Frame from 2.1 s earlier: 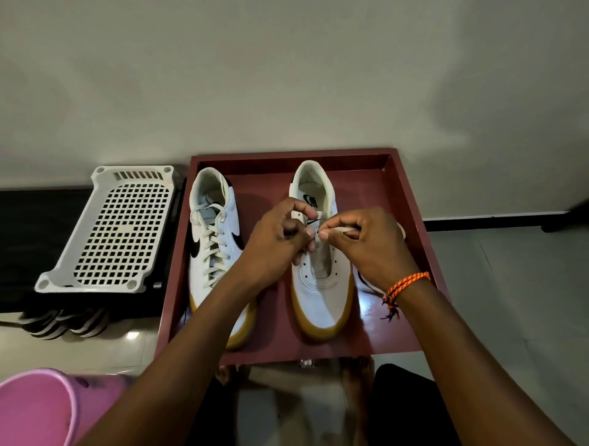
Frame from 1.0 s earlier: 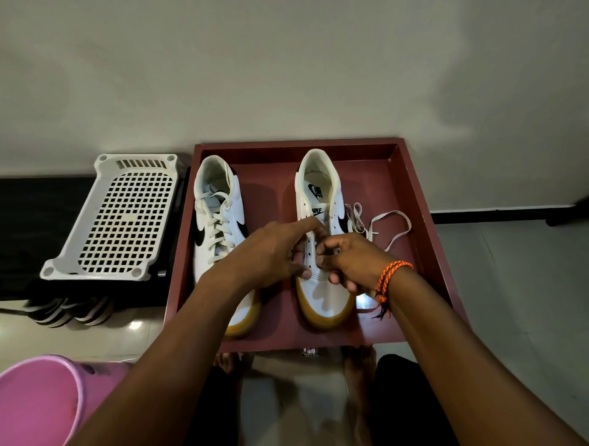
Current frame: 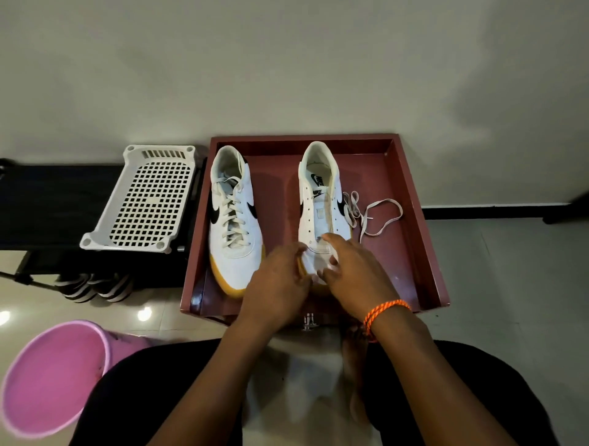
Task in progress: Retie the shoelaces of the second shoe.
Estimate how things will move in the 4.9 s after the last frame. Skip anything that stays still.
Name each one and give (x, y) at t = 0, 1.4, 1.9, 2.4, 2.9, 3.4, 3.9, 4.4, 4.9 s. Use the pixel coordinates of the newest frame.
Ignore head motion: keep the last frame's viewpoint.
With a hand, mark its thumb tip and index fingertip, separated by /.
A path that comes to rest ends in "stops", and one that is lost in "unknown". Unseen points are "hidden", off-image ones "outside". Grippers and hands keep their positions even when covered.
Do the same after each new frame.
white shoelace: (366, 216) (364, 214) (359, 214) (353, 208) (296, 242) (291, 232) (300, 229) (335, 231) (314, 194)
left hand: (314, 272)/(309, 241) (298, 214)/(300, 220) (304, 228)/(296, 235) (300, 217)/(303, 228) (266, 186)/(279, 200) (299, 208)/(302, 218) (281, 212)/(292, 202) (324, 249)/(331, 216) (284, 179)/(295, 195)
right hand: (321, 269)/(318, 234) (325, 246)/(322, 238) (326, 241)/(324, 238) (331, 241)/(324, 239) (331, 241)/(324, 238) (330, 242)/(323, 239) (329, 227)/(339, 247) (340, 220)/(335, 229) (345, 188)/(347, 208)

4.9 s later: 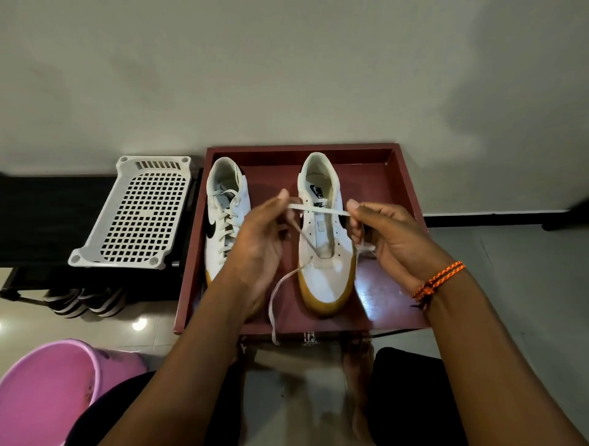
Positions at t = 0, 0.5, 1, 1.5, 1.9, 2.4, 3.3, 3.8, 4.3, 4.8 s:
white shoelace: (316, 211) (305, 259) (304, 275) (320, 251) (311, 245) (337, 244) (268, 243) (265, 247) (265, 248) (331, 258)
left hand: (284, 195)/(296, 211) (305, 220)/(317, 197) (311, 223)/(334, 205) (319, 222)/(336, 209) (292, 223)/(314, 203) (336, 231)/(336, 237) (329, 242)/(331, 242) (329, 246)/(330, 240) (331, 246)/(333, 244) (333, 266)/(331, 249)
right hand: (347, 204)/(350, 226) (328, 226)/(322, 240) (332, 229)/(327, 244) (325, 227)/(326, 247) (349, 228)/(341, 240) (349, 237)/(345, 245) (338, 268)/(345, 247) (343, 268)/(343, 248) (345, 267)/(344, 248) (340, 266)/(348, 261)

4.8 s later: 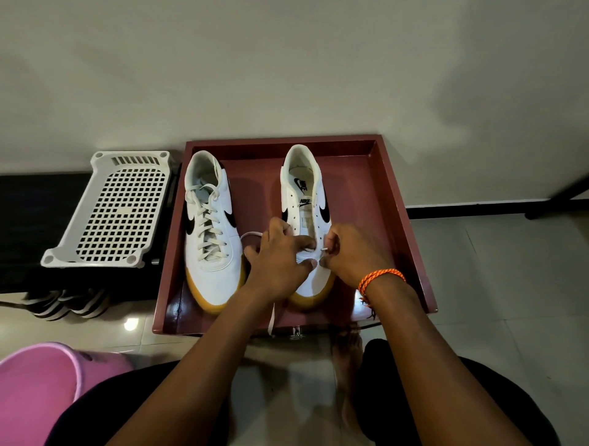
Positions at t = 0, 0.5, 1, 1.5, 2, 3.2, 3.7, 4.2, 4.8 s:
white shoelace: (313, 251) (309, 249) (322, 235) (311, 245) (336, 218) (340, 210) (303, 250) (292, 250) (301, 250)
left hand: (315, 259)/(313, 242) (317, 261)/(312, 240) (316, 262)/(311, 239) (320, 263)/(311, 231) (319, 263)/(313, 234) (317, 263)/(288, 232) (299, 250)/(286, 259) (287, 239)/(277, 259) (293, 248)/(287, 251)
right hand: (322, 259)/(329, 253) (320, 235)/(319, 244) (341, 192)/(337, 185) (313, 230)/(315, 243) (387, 157)/(389, 176) (363, 191)/(365, 207) (311, 249)/(328, 258) stops

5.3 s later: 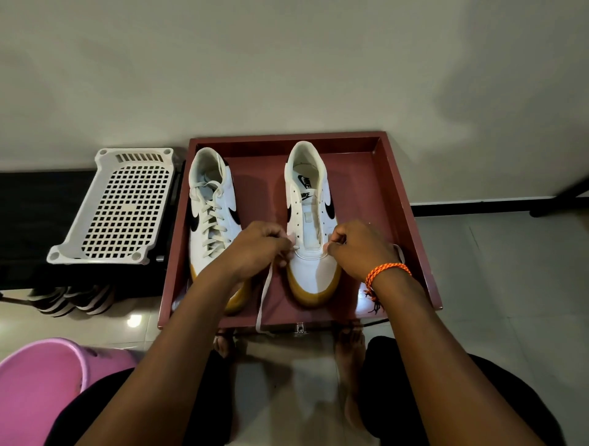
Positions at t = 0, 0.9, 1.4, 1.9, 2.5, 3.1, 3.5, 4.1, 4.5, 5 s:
white shoelace: (304, 251) (318, 236) (319, 264) (314, 255) (312, 256) (331, 229) hidden hidden hidden hidden
left hand: (289, 242)/(286, 255) (310, 160)/(331, 178) (289, 206)/(281, 201) (301, 246)/(295, 256) (272, 237)/(283, 258) (307, 134)/(349, 148) unknown
right hand: (326, 244)/(331, 254) (343, 169)/(330, 187) (382, 204)/(375, 227) (325, 252)/(333, 252) (337, 243)/(334, 260) (365, 134)/(339, 156) unknown

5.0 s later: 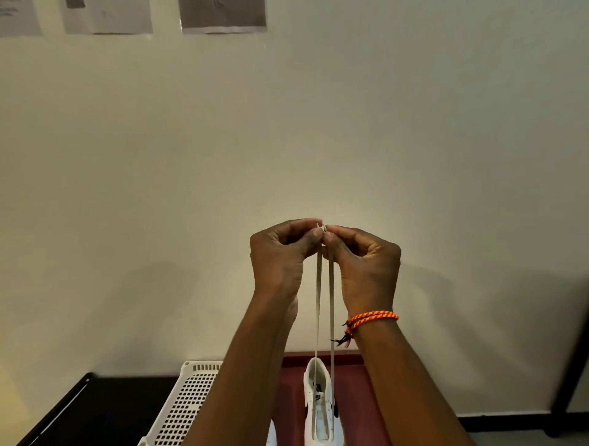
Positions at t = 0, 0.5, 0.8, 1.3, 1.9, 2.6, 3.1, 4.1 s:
white shoelace: (326, 299) (336, 366) (336, 432) (340, 444) outside stops
left hand: (318, 234)/(317, 225) (310, 291)/(312, 284) (307, 361)/(309, 354) (299, 421)/(303, 412) (303, 430)/(307, 428) (313, 433)/(307, 430) (307, 423)/(307, 427) (308, 426)/(306, 434)
right hand: (328, 234)/(331, 226) (329, 289)/(328, 285) (333, 357)/(332, 351) (327, 415)/(325, 413) (319, 433)/(316, 426) (319, 429)/(319, 434) (318, 425)/(323, 431) (320, 424)/(320, 420)

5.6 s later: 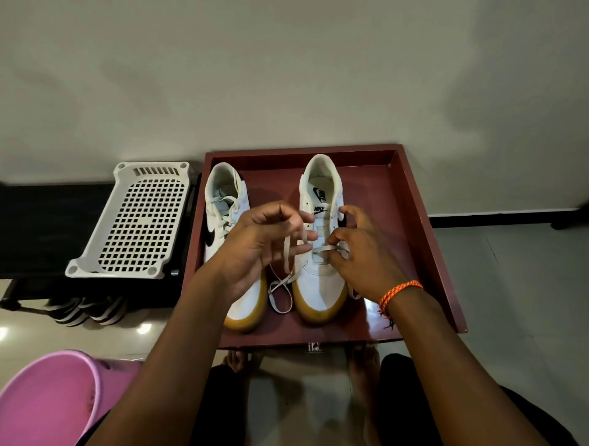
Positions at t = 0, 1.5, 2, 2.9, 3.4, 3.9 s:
white shoelace: (288, 271) (287, 280) (283, 265) (281, 275) (283, 276) (292, 285)
left hand: (298, 226)/(300, 231) (305, 248)/(300, 255) (286, 218)/(289, 230) (289, 225)/(306, 228) (286, 226)/(304, 230) (293, 235)/(312, 228)
right hand: (325, 251)/(328, 250) (325, 260)/(323, 252) (326, 261)/(326, 253) (295, 257)/(299, 252) (303, 284)/(305, 276) (323, 232)/(321, 256)

